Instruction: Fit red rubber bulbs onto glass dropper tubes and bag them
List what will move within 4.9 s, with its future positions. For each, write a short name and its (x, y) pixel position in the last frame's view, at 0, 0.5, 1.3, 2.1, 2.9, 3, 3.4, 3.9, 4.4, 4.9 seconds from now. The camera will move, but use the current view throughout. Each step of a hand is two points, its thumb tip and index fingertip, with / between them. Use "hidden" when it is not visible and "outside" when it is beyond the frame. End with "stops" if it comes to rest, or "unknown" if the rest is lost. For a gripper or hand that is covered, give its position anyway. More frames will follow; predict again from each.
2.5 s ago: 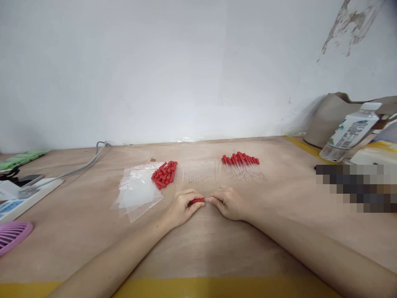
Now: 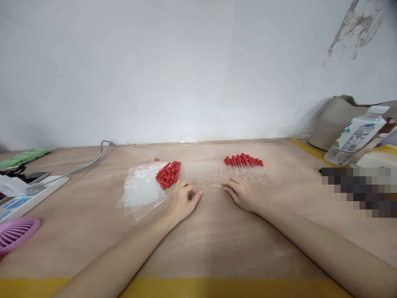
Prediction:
glass dropper tube: (219, 187) (219, 187) (221, 186) (220, 189) (217, 194) stops
red rubber bulb: hidden hidden (200, 184) (204, 190) (206, 195) (207, 196) (206, 197) (204, 197) (204, 198) (204, 192)
left hand: (200, 191)/(197, 197) (180, 170)/(178, 169) (198, 185)/(197, 184) (208, 191)/(210, 192) (209, 197)/(211, 198) (209, 198)/(212, 199) (210, 200)/(212, 197) (209, 199)/(210, 199) (210, 201)/(211, 199) (207, 195)/(208, 187)
right hand: (226, 188)/(223, 188) (227, 187)/(223, 189) (227, 186)/(225, 188) (228, 191)/(224, 191) (224, 194)/(219, 195) (224, 195)/(218, 195) (226, 195)/(220, 196) (225, 196)/(221, 199) (220, 197)/(218, 201) (221, 196)/(221, 199)

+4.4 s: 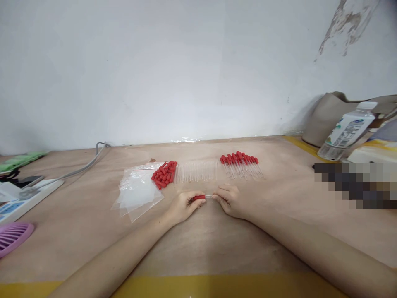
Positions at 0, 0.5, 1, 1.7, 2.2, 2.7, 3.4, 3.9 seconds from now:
glass dropper tube: (212, 195) (211, 194) (246, 164) hidden hidden hidden hidden hidden
red rubber bulb: (200, 197) (199, 191) (237, 153) hidden hidden hidden hidden hidden
glass dropper tube: hidden hidden hidden hidden (219, 173) (219, 179) (220, 179) (219, 184)
red rubber bulb: hidden hidden hidden hidden hidden hidden (186, 173) (198, 190)
left hand: (205, 200)/(207, 198) (202, 194)/(204, 186) (202, 195)/(205, 194) (202, 195)/(205, 194) (202, 195)/(205, 193) (177, 170)/(176, 169) (185, 175)/(182, 175) (200, 191)/(199, 185)
right hand: (214, 196)/(213, 200) (216, 195)/(217, 198) (241, 160)/(243, 165) (230, 164)/(234, 166) (222, 175)/(224, 179) (224, 182)/(228, 184) stops

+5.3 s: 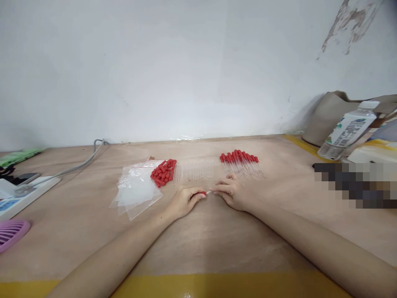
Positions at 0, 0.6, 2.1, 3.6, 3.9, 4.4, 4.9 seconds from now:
glass dropper tube: (212, 192) (212, 190) (235, 162) hidden hidden hidden hidden
red rubber bulb: (203, 193) (201, 191) (228, 152) hidden hidden hidden hidden
left hand: (205, 194)/(208, 195) (205, 193)/(207, 193) (205, 200)/(209, 187) (174, 167)/(169, 160) (179, 168)/(175, 163) (179, 161)/(177, 159) (177, 160)/(180, 159)
right hand: (217, 190)/(210, 191) (218, 191)/(216, 193) (233, 162)/(235, 169) (229, 180)/(232, 181) stops

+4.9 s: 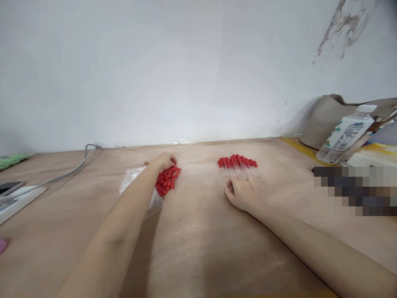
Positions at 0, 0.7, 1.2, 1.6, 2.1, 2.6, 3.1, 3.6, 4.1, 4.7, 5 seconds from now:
glass dropper tube: (223, 183) (225, 185) (211, 193) (208, 198) (209, 203) (208, 201) (208, 204) (208, 203) (224, 182) (245, 168) hidden
red rubber bulb: (174, 161) (197, 200) (195, 196) (195, 198) (199, 205) (195, 202) (196, 205) (196, 206) (213, 174) (238, 157) hidden
left hand: (173, 165)/(176, 165) (197, 200)/(196, 200) (196, 199)/(199, 193) (199, 200)/(200, 197) (201, 206)/(205, 205) (199, 204)/(201, 201) (201, 208)/(203, 205) (201, 208)/(203, 205) (196, 203)/(197, 186) (197, 204)/(200, 202) (197, 204)/(200, 202)
right hand: (229, 187)/(230, 188) (231, 186)/(233, 189) (219, 197)/(212, 194) (215, 201)/(209, 198) (215, 202)/(208, 202) (216, 202)/(214, 203) (214, 204)/(211, 207) (211, 204)/(210, 208) (227, 185)/(225, 188) (240, 167)/(244, 172) (239, 166)/(244, 173)

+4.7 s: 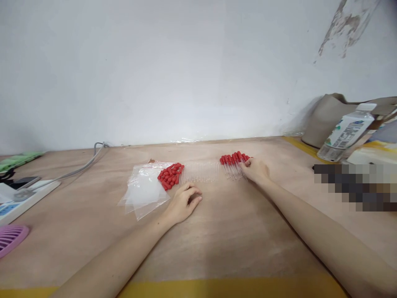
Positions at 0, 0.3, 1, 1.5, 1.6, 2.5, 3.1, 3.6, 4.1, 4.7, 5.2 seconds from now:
glass dropper tube: hidden hidden hidden hidden hidden hidden (217, 172) (231, 175) (227, 180) (216, 187) (215, 191)
red rubber bulb: hidden hidden hidden hidden hidden hidden hidden hidden (185, 165) (203, 189) (203, 190)
left hand: (200, 197)/(203, 195) (200, 197)/(203, 196) (200, 196)/(203, 196) (200, 197)/(203, 196) (200, 197)/(203, 196) (200, 197)/(203, 196) (197, 192)/(196, 194) (186, 165)/(180, 166) (191, 162)/(189, 165) (205, 193)/(199, 193) (206, 194)/(208, 193)
right hand: (241, 164)/(245, 169) (240, 164)/(245, 169) (244, 164)/(244, 165) (248, 166)/(249, 170) (247, 166)/(250, 171) (226, 167)/(229, 172) (221, 170)/(222, 173) (234, 182)/(228, 177) (234, 183)/(230, 184) (224, 191)/(220, 191) (220, 194)/(219, 197)

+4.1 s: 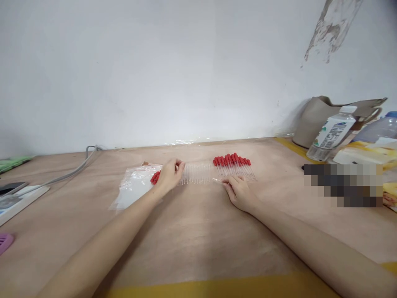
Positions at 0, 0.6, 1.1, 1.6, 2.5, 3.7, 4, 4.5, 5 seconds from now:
glass dropper tube: (220, 181) (209, 189) (207, 193) (207, 199) (208, 199) (228, 164) hidden hidden hidden
red rubber bulb: (177, 167) (194, 191) (195, 192) (198, 200) (195, 201) (216, 159) (210, 162) stops
left hand: (184, 165)/(182, 168) (197, 195)/(192, 195) (199, 196)/(200, 195) (201, 202)/(203, 204) (200, 205)/(203, 204) (194, 201)/(199, 198) stops
right hand: (227, 184)/(223, 185) (216, 192)/(213, 192) (212, 196)/(211, 199) (214, 197)/(208, 201) (215, 199)/(211, 202) (229, 166)/(228, 169) (218, 165)/(219, 170) (213, 172)/(214, 176) (213, 173)/(214, 177)

